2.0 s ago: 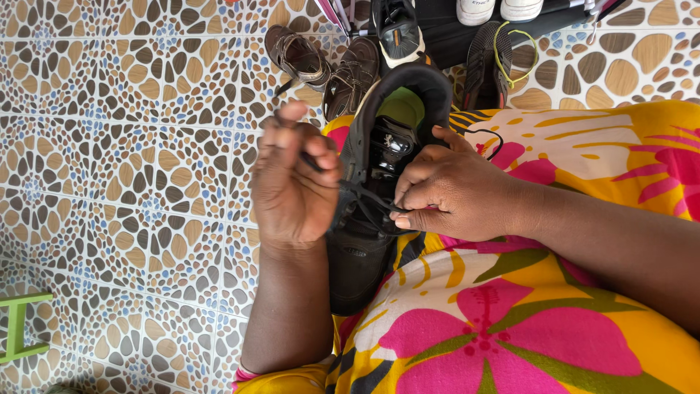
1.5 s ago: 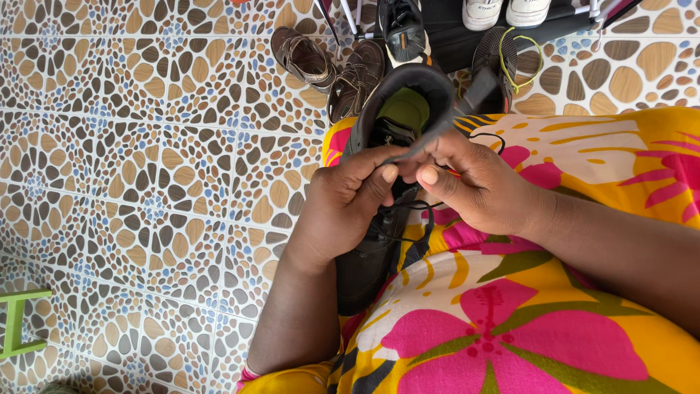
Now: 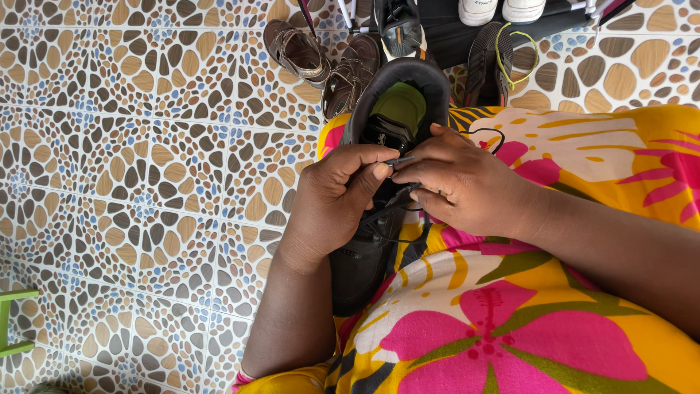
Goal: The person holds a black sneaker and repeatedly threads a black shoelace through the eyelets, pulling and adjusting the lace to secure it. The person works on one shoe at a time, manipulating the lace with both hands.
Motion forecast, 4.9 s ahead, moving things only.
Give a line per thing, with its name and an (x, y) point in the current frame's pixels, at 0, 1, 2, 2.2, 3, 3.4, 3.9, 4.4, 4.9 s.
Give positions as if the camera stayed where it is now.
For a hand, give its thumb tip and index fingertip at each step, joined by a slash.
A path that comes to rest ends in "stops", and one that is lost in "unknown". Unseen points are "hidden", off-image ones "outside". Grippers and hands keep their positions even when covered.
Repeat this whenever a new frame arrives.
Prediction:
black shoelace: (398, 181) (408, 198) (406, 201) (407, 200) (405, 203) (405, 207) (401, 203) (401, 208) (409, 206)
left hand: (387, 171)/(391, 156) (365, 190)/(377, 185) (372, 190)/(381, 183) (373, 191)/(382, 186) (375, 193)/(385, 186) (381, 196)/(387, 188) stops
right hand: (417, 199)/(400, 182) (419, 192)/(412, 177) (418, 190)/(402, 175) (417, 190)/(402, 175) (415, 192)/(399, 178) (414, 191)/(398, 177) (421, 198)/(419, 188) (403, 198)/(402, 196) (431, 191)/(424, 194)

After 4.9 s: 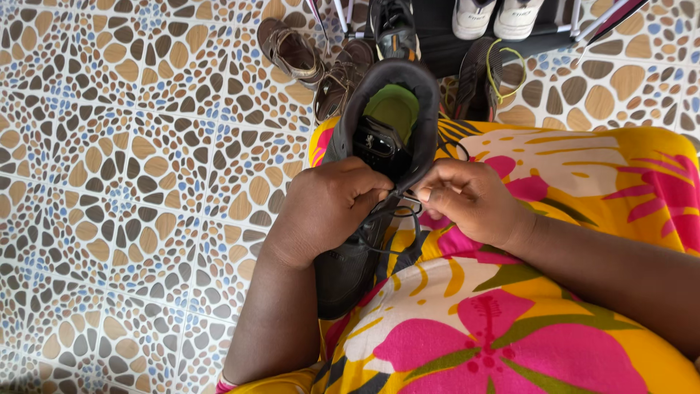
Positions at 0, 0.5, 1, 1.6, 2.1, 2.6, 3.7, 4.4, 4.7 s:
black shoelace: (405, 210) (402, 215) (403, 220) (403, 227) (402, 229) (409, 222) (392, 206) (405, 222) (391, 206)
right hand: (426, 196)/(419, 199) (420, 203)/(421, 207) (415, 215)/(414, 218) (414, 228)/(422, 231) (418, 236)/(437, 235) (422, 247)/(444, 240) (400, 228)/(412, 227) (424, 257)/(438, 250) (397, 228)/(405, 223)

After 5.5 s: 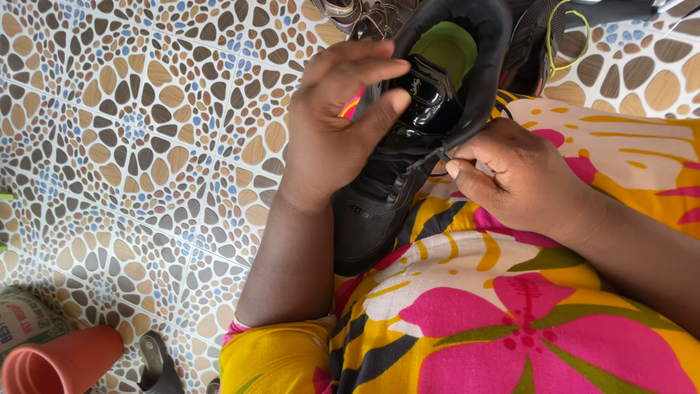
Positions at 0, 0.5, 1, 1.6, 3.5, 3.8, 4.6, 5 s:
black sneaker with green insole: (410, 131) (403, 130) (384, 130) (392, 131) (384, 139) (374, 145) (374, 146) (380, 138)
black shoelace: (440, 158) (445, 166) (451, 172) (436, 147) (507, 14) (491, 153) (397, 167) (394, 162)
left hand: (405, 105)/(400, 77) (394, 99)/(395, 67) (332, 76)/(335, 53) (361, 106)/(358, 61) (373, 75)/(355, 56) (406, 127)/(393, 71) (411, 122)/(414, 71) (366, 74)/(357, 39)
right hand: (452, 172)/(454, 164) (464, 190)/(475, 189) (505, 231)/(510, 224) (471, 176)/(476, 160) outside (516, 109)/(516, 126) (407, 174)/(419, 157) (388, 103)/(403, 97)

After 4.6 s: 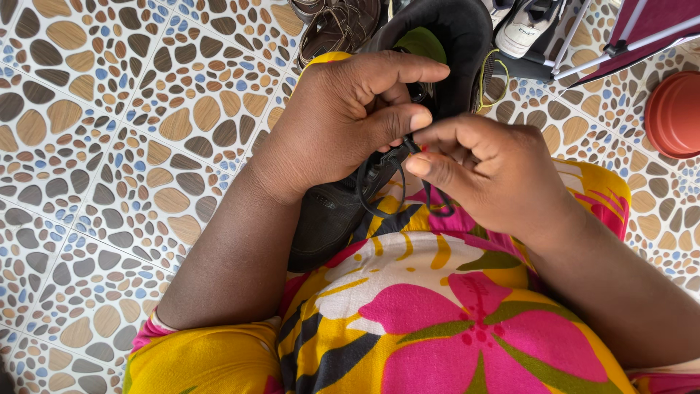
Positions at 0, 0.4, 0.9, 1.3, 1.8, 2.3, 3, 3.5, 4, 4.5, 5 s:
black sneaker with green insole: (383, 134) (385, 128) (394, 134) (405, 133) (408, 132) (412, 129) (420, 132) (417, 132) (410, 132) (414, 133) (422, 131)
black shoelace: (400, 159) (393, 154) (394, 163) (398, 170) (406, 167) (410, 161) (437, 160) (420, 155) (397, 104) (432, 135) (448, 143)
left hand: (425, 117)/(440, 70) (384, 62)/(389, 24) (389, 115)/(402, 44) (387, 115)/(399, 44) (388, 125)/(390, 99) (389, 93)/(378, 86) (470, 123)/(463, 105) (419, 122)/(412, 98) (358, 19)/(337, 22) (451, 122)/(442, 110) (432, 109)/(396, 50)
right hand: (411, 166)/(418, 154) (402, 95)/(415, 93) (407, 130)/(418, 132) (408, 131)/(416, 134) (406, 127)/(414, 125) (420, 111)/(421, 101) (419, 126)/(422, 103) (431, 110)/(424, 100) (446, 94)/(427, 87) (412, 129)/(414, 96) (467, 79)/(445, 74)

